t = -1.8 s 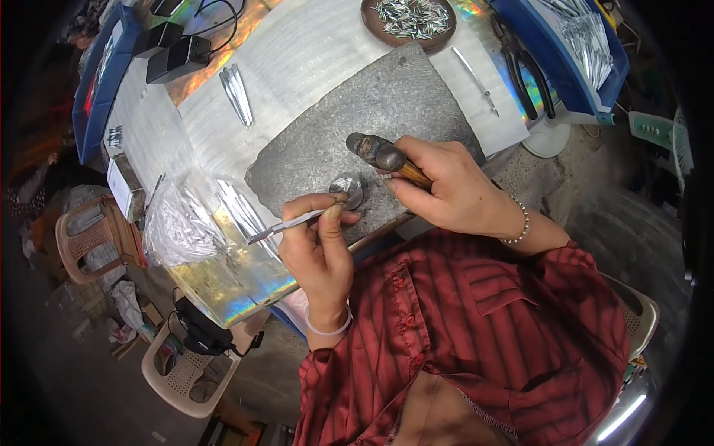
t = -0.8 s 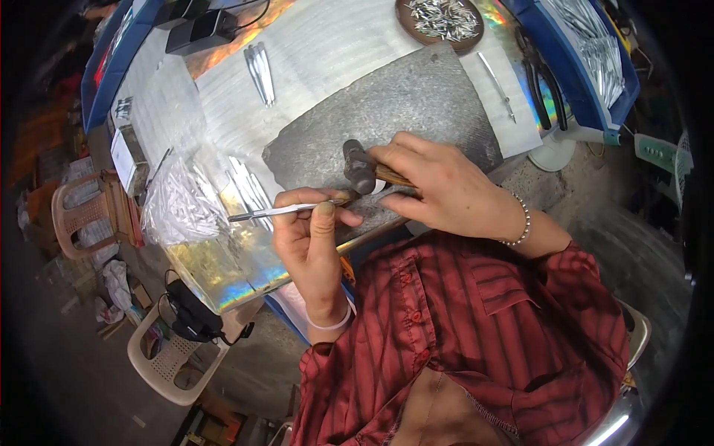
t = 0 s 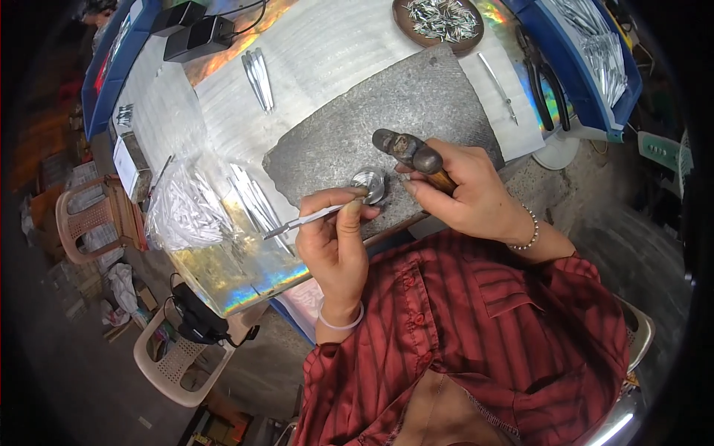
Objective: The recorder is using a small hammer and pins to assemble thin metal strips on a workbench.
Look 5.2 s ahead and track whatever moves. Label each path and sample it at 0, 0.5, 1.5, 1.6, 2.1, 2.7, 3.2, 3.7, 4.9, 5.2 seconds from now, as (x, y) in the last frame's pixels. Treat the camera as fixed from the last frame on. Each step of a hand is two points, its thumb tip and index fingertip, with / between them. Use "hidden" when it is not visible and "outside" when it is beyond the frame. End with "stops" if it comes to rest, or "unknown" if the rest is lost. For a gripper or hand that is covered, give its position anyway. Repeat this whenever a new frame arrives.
ball-peen hammer with wooden handle: (430, 167) (429, 171) (437, 165) (437, 178) (389, 291) (466, 265) (438, 278) (542, 407) (416, 128) (416, 128)
thin silver metal strip: (315, 216) (315, 218) (382, 223) (380, 226) (386, 214) (388, 194) (386, 205) (387, 197) (277, 210) (292, 222)
thin silver metal strip with pin tip: (498, 86) (498, 86) (498, 86) (498, 86) (498, 86) (498, 86) (498, 86) (498, 86) (489, 74) (525, 95)
left hand: (353, 203)/(348, 195) (351, 203)/(348, 194) (365, 212)/(371, 190) (364, 213)/(370, 190) (386, 216)/(379, 197) (374, 204)/(380, 198) (386, 204)/(380, 197) (371, 208)/(377, 196) (281, 215)/(302, 194) (311, 225)/(305, 197)
right hand: (418, 185)/(411, 170) (416, 187)/(411, 170) (422, 197)/(411, 173) (425, 205)/(411, 178) (404, 267)/(375, 257) (496, 279)/(481, 222) (486, 286)/(452, 248) (499, 335)/(500, 307) (497, 80)/(502, 70) (529, 96)/(529, 84)

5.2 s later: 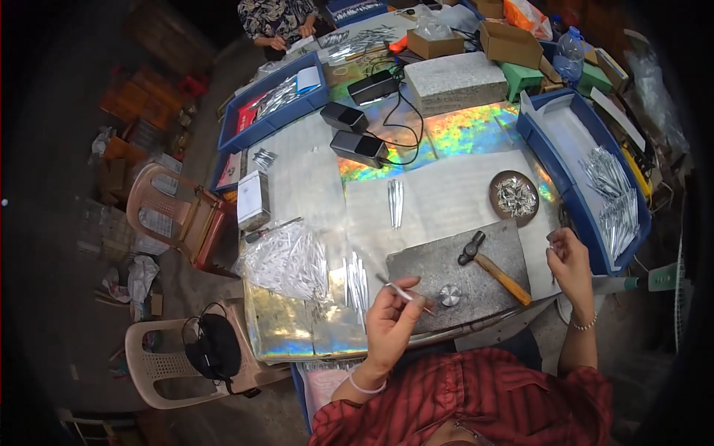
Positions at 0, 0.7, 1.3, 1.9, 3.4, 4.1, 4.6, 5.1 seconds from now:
thin silver metal strip: (404, 294) (442, 315) (454, 313) (450, 332) (461, 331) (436, 324) (452, 344) (442, 348)
thin silver metal strip with pin tip: (552, 252) (458, 325) (460, 312) (458, 331) (477, 324) (540, 250) stops
left hand: (417, 299)/(417, 283) (441, 323)/(442, 309) (449, 326)/(448, 318) (453, 330)/(453, 329) (477, 322)/(469, 326) (426, 323)/(420, 320) (448, 359)/(444, 352) (446, 355)/(449, 350)
right hand: (554, 252)/(555, 244) (462, 319)/(457, 315) (455, 320)/(459, 309) (451, 312)/(464, 314) (472, 290)/(480, 296) (518, 276)/(519, 256) (456, 337)/(456, 334) (440, 332)/(444, 333)

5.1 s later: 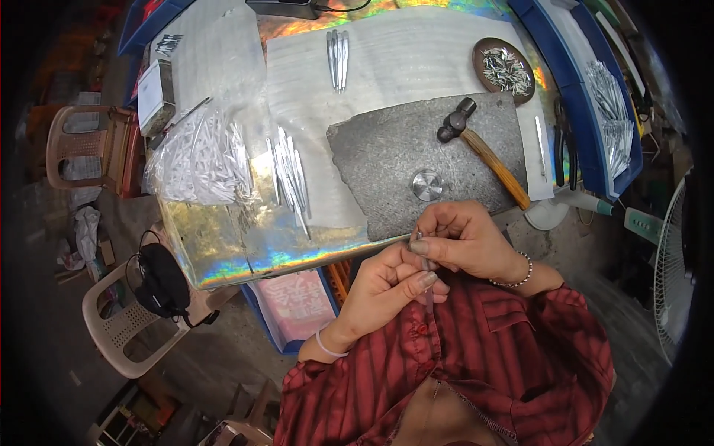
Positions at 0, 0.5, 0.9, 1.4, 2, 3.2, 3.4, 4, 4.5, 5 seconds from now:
ball-peen hammer with wooden handle: (482, 149) (482, 149) (482, 149) (482, 149) (482, 149) (482, 149) (482, 149) (482, 149) (483, 146) (510, 62)
thin silver metal strip: (427, 277) (426, 263) (426, 265) (423, 274) (378, 217) (326, 59) stops
thin silver metal strip: hidden hidden hidden hidden hidden hidden hidden (276, 173) (329, 210) (365, 205)
left hand: (426, 277)/(429, 268) (427, 265)/(436, 251) (425, 264)/(437, 246) (422, 269)/(436, 257) (349, 218)/(363, 205) (294, 64)/(292, 58) (259, 158)/(261, 151) (268, 184)/(266, 180) (337, 232)/(327, 188) (382, 214)/(375, 196)
right hand: (419, 247)/(424, 247) (415, 237)/(423, 234) (413, 238)/(423, 235) (410, 243)/(425, 244) (423, 239)/(421, 213) (452, 210)/(456, 204) (453, 202)/(457, 199) (457, 201)/(459, 197) (493, 170)/(490, 146) (512, 73)/(515, 70)

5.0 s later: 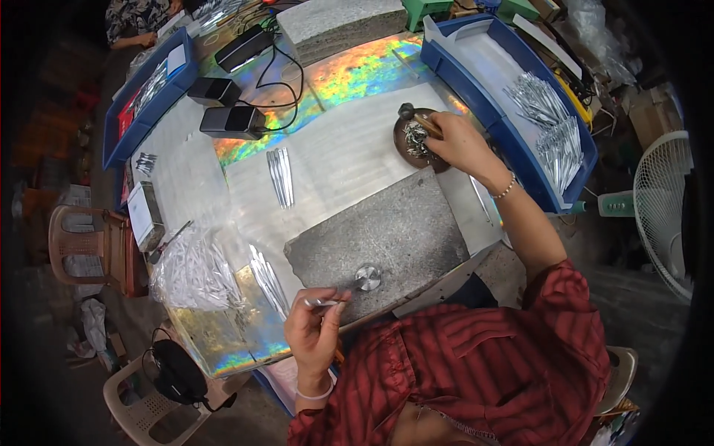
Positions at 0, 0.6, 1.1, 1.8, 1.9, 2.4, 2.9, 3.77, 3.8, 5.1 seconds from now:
ball-peen hammer with wooden handle: (431, 127) (435, 118) (445, 105) (429, 212) (413, 242) (391, 270) (394, 273) (386, 264) (382, 266) (414, 259)
thin silver metal strip: (324, 302) (331, 304) (304, 318) (321, 310) (323, 305) (340, 295) (333, 298) (307, 312) (305, 312) (321, 294)
small metal pin: hidden hidden (433, 125) (412, 240) (394, 274) (372, 306) (369, 306) (347, 313) (345, 313) (361, 289)
left hand: (339, 306)/(329, 293) (345, 297)/(340, 290) (322, 316)/(319, 308) (343, 313)/(344, 303) (342, 311)/(346, 302) (342, 301)/(348, 288) (342, 305)/(347, 292) (322, 316)/(321, 306) (321, 316)/(319, 306) (350, 289)/(345, 284)
right hand: (435, 138)/(438, 132) (431, 129)/(438, 128) (435, 118)/(438, 122) (420, 241)/(412, 235) (406, 275)/(397, 266) (382, 305)/(378, 293) (380, 304)/(377, 294) (385, 288)/(379, 257) (382, 289)/(375, 257) (405, 278)/(400, 266)

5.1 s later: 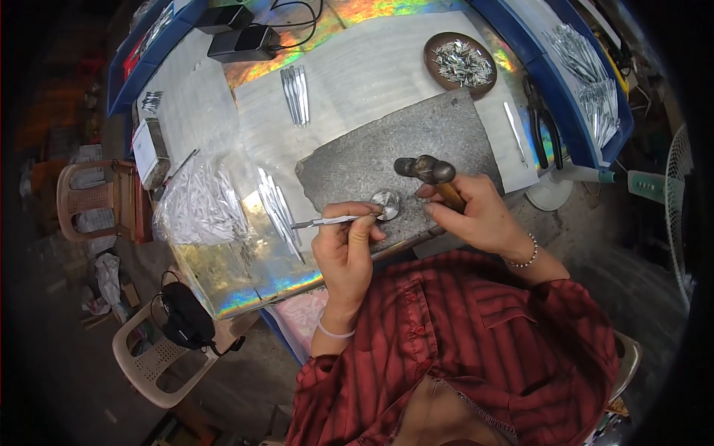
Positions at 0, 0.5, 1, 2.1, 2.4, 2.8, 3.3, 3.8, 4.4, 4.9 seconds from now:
ball-peen hammer with wooden handle: (444, 187) (442, 191) (441, 191) hidden hidden (439, 191) (435, 251) (446, 207) (465, 256) outside
thin silver metal strip: (336, 220) (339, 220) (338, 219) (337, 218) (338, 219) (347, 229) (374, 223) (402, 217) stops
left hand: (369, 216)/(364, 210) (371, 215)/(368, 210) (371, 215)/(367, 211) (373, 213)/(366, 208) (373, 214)/(368, 210) (375, 216)/(373, 212) (392, 241)/(390, 215) (397, 221)/(398, 213) (393, 219)/(394, 216) (389, 224)/(395, 213)

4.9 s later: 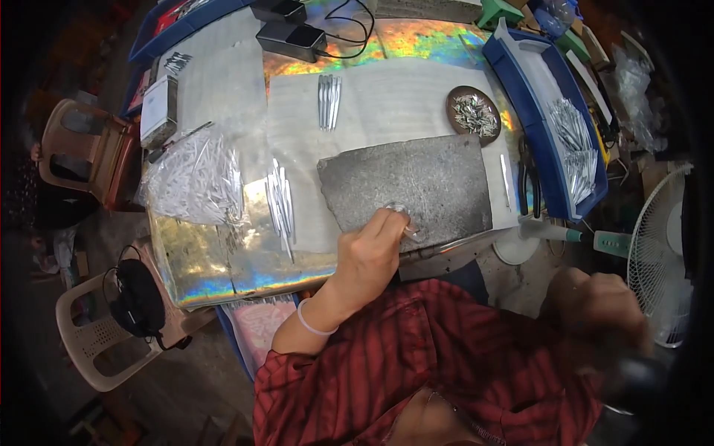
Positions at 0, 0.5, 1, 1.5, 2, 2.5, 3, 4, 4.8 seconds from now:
ball-peen hammer with wooden handle: (619, 362) (455, 177) stops
thin silver metal strip with pin tip: (507, 182) (507, 182) (504, 172) (506, 172) (438, 254) (428, 238) (428, 240) (414, 260) (418, 279)
thin silver metal strip: (409, 231) (331, 210) (359, 201) (383, 226) (420, 238) (419, 242) (420, 243) (409, 263) (413, 281)
left hand: (391, 235)/(402, 224) (345, 211)/(360, 216) (378, 211)/(371, 191) (394, 233)/(393, 210) (414, 246)/(417, 229) (410, 256)/(405, 250) (416, 257)/(412, 256) (413, 260)/(411, 253) (421, 274)/(415, 271)
right hand: (518, 297)/(514, 259) (468, 204)/(462, 171) (502, 178)/(505, 163) (510, 177)/(512, 161) (449, 245)/(445, 233) (422, 248)/(427, 236) (424, 252)/(432, 242) (417, 244)/(424, 246) (421, 252)/(429, 256)

